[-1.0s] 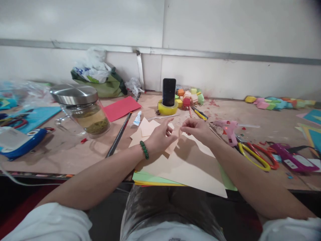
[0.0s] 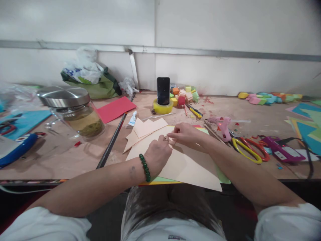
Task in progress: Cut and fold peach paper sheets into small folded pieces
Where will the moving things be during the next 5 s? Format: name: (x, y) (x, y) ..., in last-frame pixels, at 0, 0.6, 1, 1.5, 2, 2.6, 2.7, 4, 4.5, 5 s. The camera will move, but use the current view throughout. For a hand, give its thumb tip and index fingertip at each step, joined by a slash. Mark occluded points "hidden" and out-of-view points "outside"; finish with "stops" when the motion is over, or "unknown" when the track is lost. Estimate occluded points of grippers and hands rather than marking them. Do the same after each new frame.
left hand: (166, 148)/(166, 147) (168, 152)/(166, 155) (169, 155)/(166, 158) (167, 156)/(166, 159) (166, 156)/(165, 160) (167, 156)/(165, 156) (166, 156)/(164, 160) (167, 159)/(165, 160) (167, 159)/(165, 161) (172, 157)/(165, 157)
right hand: (170, 136)/(176, 139) (172, 134)/(179, 136) (168, 135)/(175, 133) (173, 130)/(177, 133) (168, 137)/(174, 133) (166, 141)/(168, 141) (167, 142)/(168, 143) (166, 144)/(166, 144) (167, 141)/(168, 139) (173, 129)/(176, 128)

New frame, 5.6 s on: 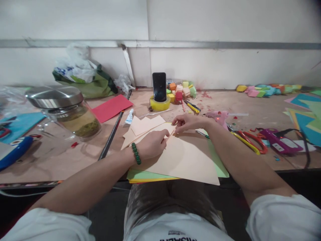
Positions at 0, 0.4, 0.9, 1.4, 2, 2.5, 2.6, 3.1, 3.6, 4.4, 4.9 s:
small folded peach paper: (170, 133) (169, 132) (170, 131) (169, 132) (169, 133) (166, 134) (166, 135) (167, 135) (169, 131) (167, 139) (167, 139)
left hand: (164, 140)/(168, 137) (166, 136)/(170, 133) (167, 149)/(168, 145) (161, 153)/(160, 155) (162, 137)/(163, 139) (160, 144)/(161, 146) (158, 146)/(161, 149) (160, 152)/(157, 156) (160, 149)/(159, 152) (162, 131)/(161, 134) (158, 131)/(163, 127)
right hand: (175, 134)/(173, 127) (175, 131)/(173, 126) (174, 138)/(172, 126) (178, 130)/(175, 125) (180, 129)/(179, 127) (172, 140)/(175, 137) (168, 145)/(175, 137) (177, 135)/(178, 133) (176, 129)/(179, 128) (166, 122)/(163, 116) (173, 127)/(161, 116)

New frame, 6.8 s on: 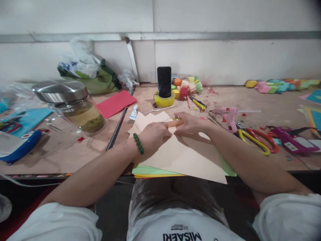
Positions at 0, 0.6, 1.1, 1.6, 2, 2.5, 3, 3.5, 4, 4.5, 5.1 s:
small folded peach paper: (174, 126) (175, 127) (173, 105) (172, 109) (166, 113) (169, 118) (169, 115) (169, 117) (171, 117) (168, 116) (170, 105)
left hand: (169, 136)/(166, 142) (157, 138)/(154, 144) (168, 117)/(159, 101) (166, 112)/(166, 103) (167, 114)/(166, 108) (172, 115)/(165, 100) unknown
right hand: (174, 132)/(173, 115) (192, 127)/(184, 115) (181, 110)/(183, 113) (174, 114)/(171, 108) (170, 119)/(168, 111) (169, 120)/(167, 116) (171, 118)/(172, 114) (171, 119)/(170, 112) (173, 117)/(171, 113) (176, 125)/(172, 119) (179, 109)/(174, 109)

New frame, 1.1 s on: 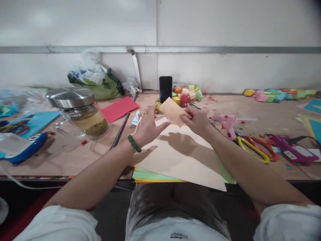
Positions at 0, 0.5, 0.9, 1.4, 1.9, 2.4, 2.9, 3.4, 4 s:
small folded peach paper: (174, 112) (172, 116) (167, 119) (169, 124) (170, 122) (169, 123) (171, 123) (169, 122) (170, 112)
left hand: (169, 123)/(161, 108) (167, 119)/(167, 110) (167, 121)/(167, 115) (172, 122)/(166, 107) unknown
right hand: (181, 116)/(183, 120) (175, 121)/(171, 114) (170, 126)/(168, 118) (169, 126)/(168, 122) (172, 124)/(172, 120) (172, 125)/(170, 118) (174, 123)/(171, 120) (176, 131)/(172, 125) (179, 116)/(174, 116)

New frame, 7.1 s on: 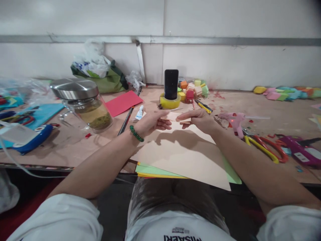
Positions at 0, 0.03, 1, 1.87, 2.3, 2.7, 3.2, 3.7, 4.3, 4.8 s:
small folded peach paper: (174, 121) (174, 121) (179, 120) (181, 119) (181, 119) (181, 120) (181, 120) (181, 120) (179, 130) (181, 134)
left hand: (170, 110)/(170, 119) (171, 113)/(170, 119) (183, 125)/(178, 124) (177, 122)/(178, 126) (178, 122)/(179, 125) (176, 123)/(178, 125) (176, 122)/(178, 126) (178, 121)/(178, 125) (184, 120)/(174, 128) (178, 120)/(176, 122)
right hand: (184, 121)/(179, 119) (184, 121)/(179, 119) (176, 133)/(177, 132) (176, 125)/(179, 127) (176, 124)/(177, 127) (175, 125)/(178, 128) (181, 121)/(183, 120) (183, 119)/(185, 123) (182, 119)/(185, 123) (181, 115)/(185, 120)

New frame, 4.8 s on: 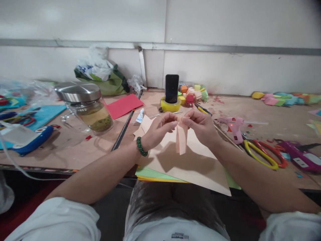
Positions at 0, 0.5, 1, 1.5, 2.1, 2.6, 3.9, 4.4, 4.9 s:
small folded peach paper: (182, 138) (179, 133) (177, 133) (181, 130) (182, 125) (179, 122) (176, 127) (176, 126) (178, 128)
left hand: (179, 124)/(177, 126) (182, 128)/(180, 134) (188, 128)/(184, 134) (190, 141)/(185, 141) (188, 131)/(182, 129) (176, 125)/(171, 129) (185, 125)/(179, 124) (183, 130)/(178, 129) (182, 135)/(184, 122)
right hand: (181, 119)/(185, 124) (183, 116)/(185, 122) (180, 119)/(181, 124) (183, 114)/(185, 119) (185, 112)/(187, 116) (182, 118)/(186, 120) (182, 121)/(182, 124) (180, 123)/(182, 124) (182, 124)/(182, 128)

